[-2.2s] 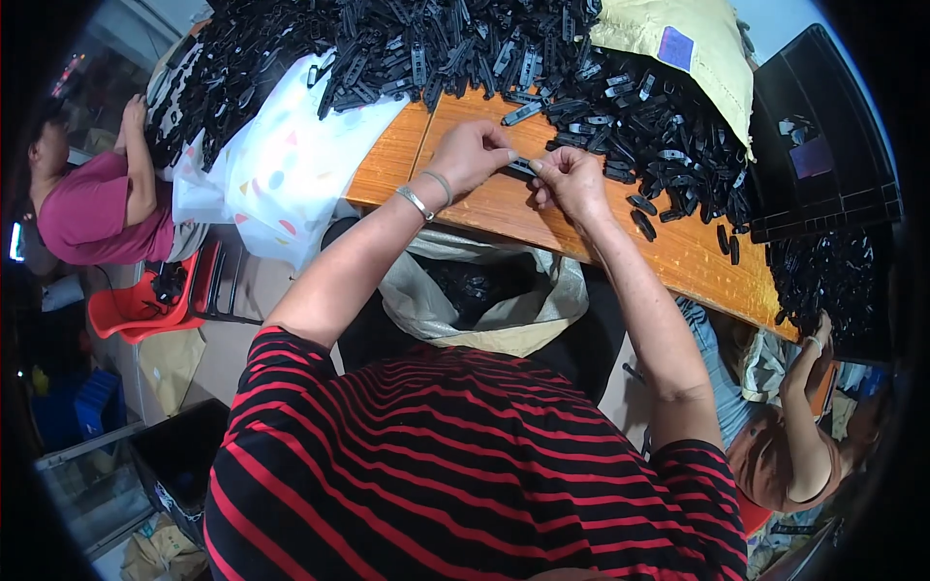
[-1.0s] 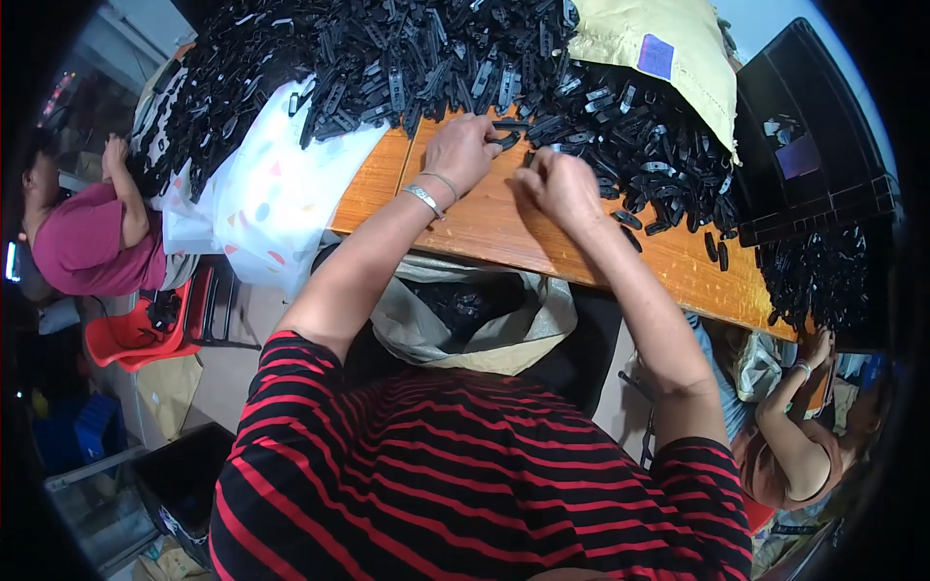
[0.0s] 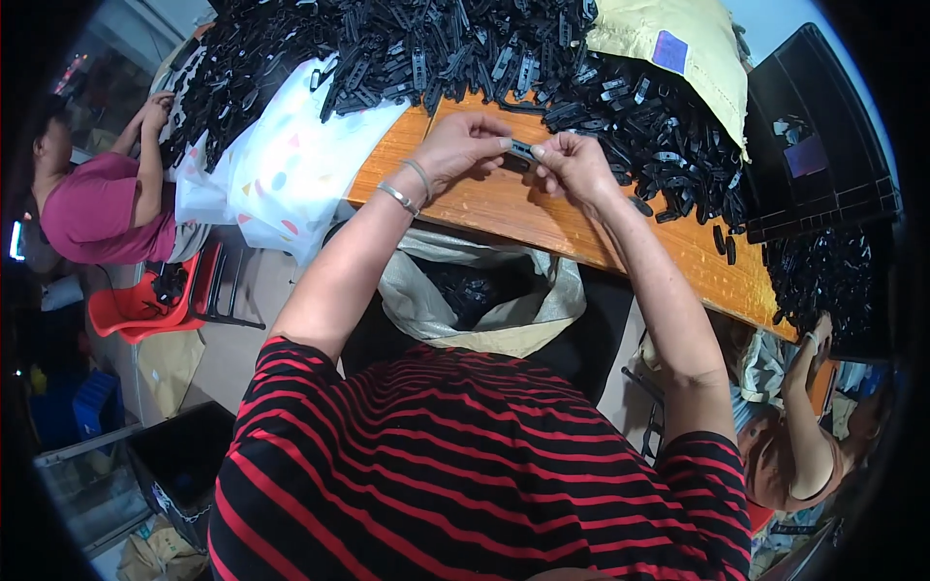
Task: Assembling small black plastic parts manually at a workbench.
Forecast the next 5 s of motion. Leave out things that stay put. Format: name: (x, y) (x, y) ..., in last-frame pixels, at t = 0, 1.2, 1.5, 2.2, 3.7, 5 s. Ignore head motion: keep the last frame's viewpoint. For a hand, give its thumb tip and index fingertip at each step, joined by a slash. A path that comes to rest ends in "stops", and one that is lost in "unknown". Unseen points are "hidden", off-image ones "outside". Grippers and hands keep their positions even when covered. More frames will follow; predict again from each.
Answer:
long black plastic part: (520, 107) (520, 107) (527, 117) (524, 173) hidden hidden
short black plastic part: hidden (568, 152) (563, 152) (532, 167) hidden hidden
left hand: (509, 141)/(508, 134) (519, 115)/(519, 101) (514, 121)/(508, 112) (524, 155)/(514, 153) (544, 121)/(540, 116) (511, 146)/(513, 135)
right hand: (533, 146)/(539, 156) (570, 164)/(592, 150) (563, 159)/(571, 149) (542, 158)/(546, 171) (538, 171)/(557, 159) (536, 156)/(540, 163)

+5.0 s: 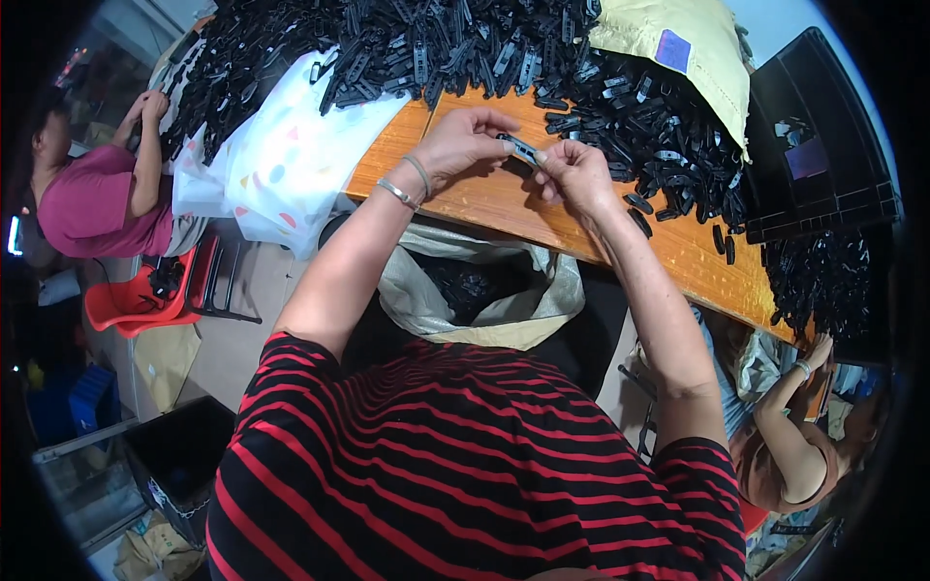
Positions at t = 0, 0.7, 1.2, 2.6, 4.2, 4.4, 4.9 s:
long black plastic part: hidden hidden hidden (475, 136) (505, 204) hidden hidden
short black plastic part: hidden hidden (571, 138) (493, 169) (510, 203) hidden hidden
left hand: (512, 142)/(515, 131) (506, 157)/(493, 155) (437, 100)/(425, 74) (467, 146)/(459, 140) (487, 188)/(473, 185) (463, 140)/(449, 135) (450, 129)/(444, 118)
right hand: (537, 152)/(541, 160) (523, 166)/(535, 178) (579, 148)/(578, 128) (506, 172)/(511, 168) (511, 189)/(530, 198) (547, 145)/(550, 139) (537, 127)/(529, 112)

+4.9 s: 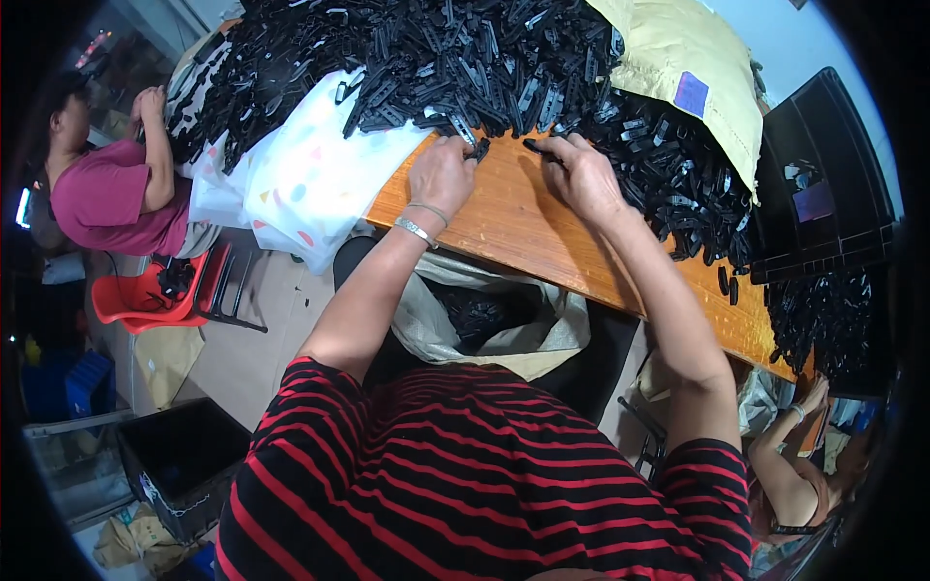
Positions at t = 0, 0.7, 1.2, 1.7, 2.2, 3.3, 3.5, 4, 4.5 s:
long black plastic part: (478, 150) (523, 188) (519, 213) (524, 219) hidden hidden hidden hidden hidden
short black plastic part: (538, 147) (534, 190) (522, 204) (528, 215) hidden hidden hidden hidden hidden
left hand: (470, 160)/(464, 149) (519, 182)/(514, 181) (505, 196)/(494, 194) (492, 248)/(488, 238) (428, 268)/(432, 258) (474, 285)/(474, 287) (477, 285)/(476, 288) (459, 257)/(476, 246) (480, 279)/(483, 267)
right hand: (555, 164)/(548, 149) (538, 188)/(536, 191) (523, 197)/(542, 206) (541, 218)/(547, 228) (493, 320)/(497, 310) (488, 312)/(485, 319) (494, 325)/(491, 333) (504, 361)/(502, 371) (488, 337)/(489, 342)

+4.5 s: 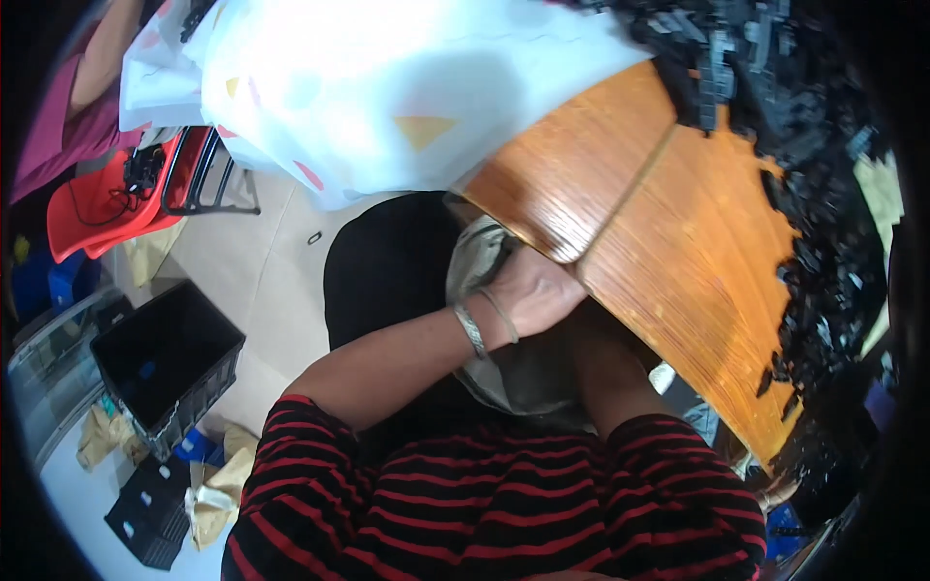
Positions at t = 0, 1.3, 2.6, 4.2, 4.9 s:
black plastic clip: hidden (693, 234) (741, 239) hidden hidden
black plastic clip: hidden hidden hidden (674, 100) (740, 195)
left hand: (573, 270)/(580, 251) (679, 237)/(683, 218) (770, 231)/(756, 177) (653, 82)/(671, 79) (775, 212)/(754, 159)
right hand: (529, 291)/(528, 293) (707, 239)/(722, 233) (751, 242)/(737, 246) (767, 257)/(771, 240) (739, 231)/(739, 214)

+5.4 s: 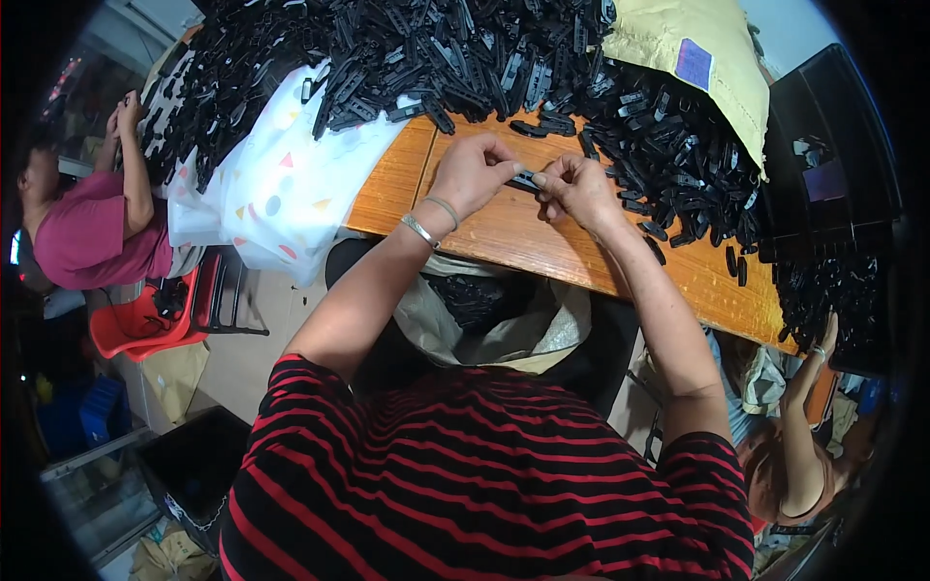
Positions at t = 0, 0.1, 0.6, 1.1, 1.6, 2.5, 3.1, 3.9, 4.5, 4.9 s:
black plastic clip: (525, 180) (524, 180) (526, 215) hidden hidden hidden hidden hidden hidden hidden
black plastic clip: hidden hidden hidden (494, 159) (500, 150) (501, 190) hidden hidden hidden hidden
long black plastic part: hidden hidden hidden hidden hidden (440, 129) (455, 136) (504, 180) stops
short black plastic part: hidden hidden hidden hidden hidden hidden (556, 116) (515, 144) (508, 176) (509, 180)
left hand: (517, 165)/(508, 165) (515, 166)/(502, 165) (473, 183)/(469, 173) (440, 121)/(441, 114) (506, 159)/(500, 138) (483, 179)/(466, 177) (446, 136)/(443, 126) (491, 162)/(493, 147) (497, 166)/(489, 164) (494, 173)/(481, 170)
right hand: (536, 173)/(545, 184) (534, 172)/(547, 183) (534, 212)/(547, 207) (516, 157)/(516, 148) (520, 150)/(523, 158) (505, 187)/(524, 199) (572, 140)/(575, 123) (538, 151)/(535, 157) (521, 174)/(527, 182) (518, 178)/(529, 187)

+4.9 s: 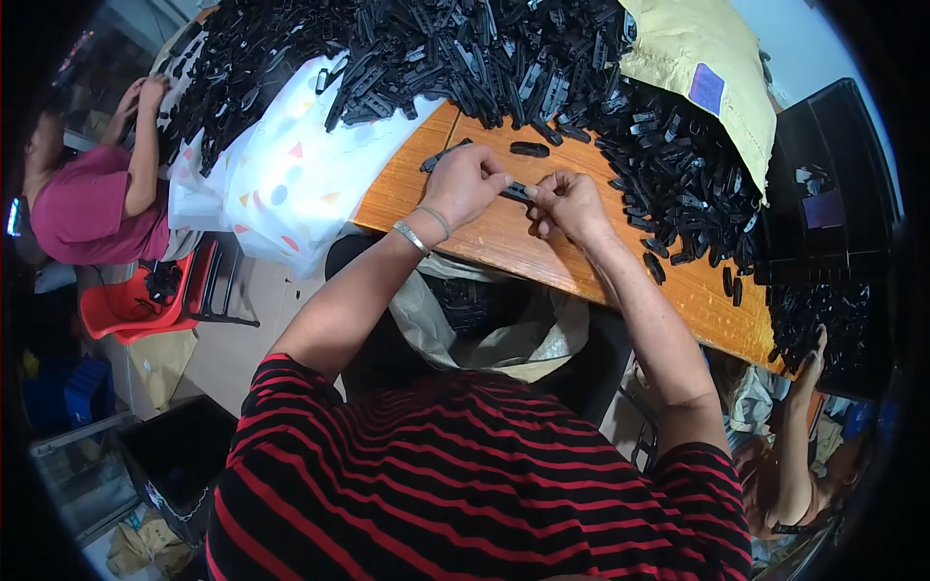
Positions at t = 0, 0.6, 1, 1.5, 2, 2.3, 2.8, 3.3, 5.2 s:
long black plastic part: (516, 195) (527, 235) (554, 229) (515, 195) (515, 201) (518, 208) (512, 239) (514, 181) hidden
short black plastic part: (519, 189) (531, 233) (558, 227) (520, 192) (518, 197) (521, 205) (516, 237) (519, 177) hidden
short black plastic part: (529, 148) (536, 189) (526, 198) hidden hidden hidden hidden hidden hidden
long black plastic part: (443, 155) (443, 155) (443, 155) (443, 155) (443, 155) (443, 155) (443, 155) hidden (469, 173)
left hand: (505, 181)/(492, 177) (519, 178)/(526, 176) (516, 189)/(522, 171) (509, 204)/(511, 176) (503, 184)/(493, 177) (516, 172)/(504, 166) (527, 168)/(531, 151) (503, 185)/(503, 161) (453, 189)/(459, 175)
right hand: (528, 188)/(538, 197) (549, 231)/(555, 239) (576, 228)/(580, 237) (538, 190)/(546, 201) (525, 192)/(537, 203) (532, 202)/(543, 211) (534, 230)/(544, 239) (533, 178)/(540, 195) (592, 189)/(604, 159)

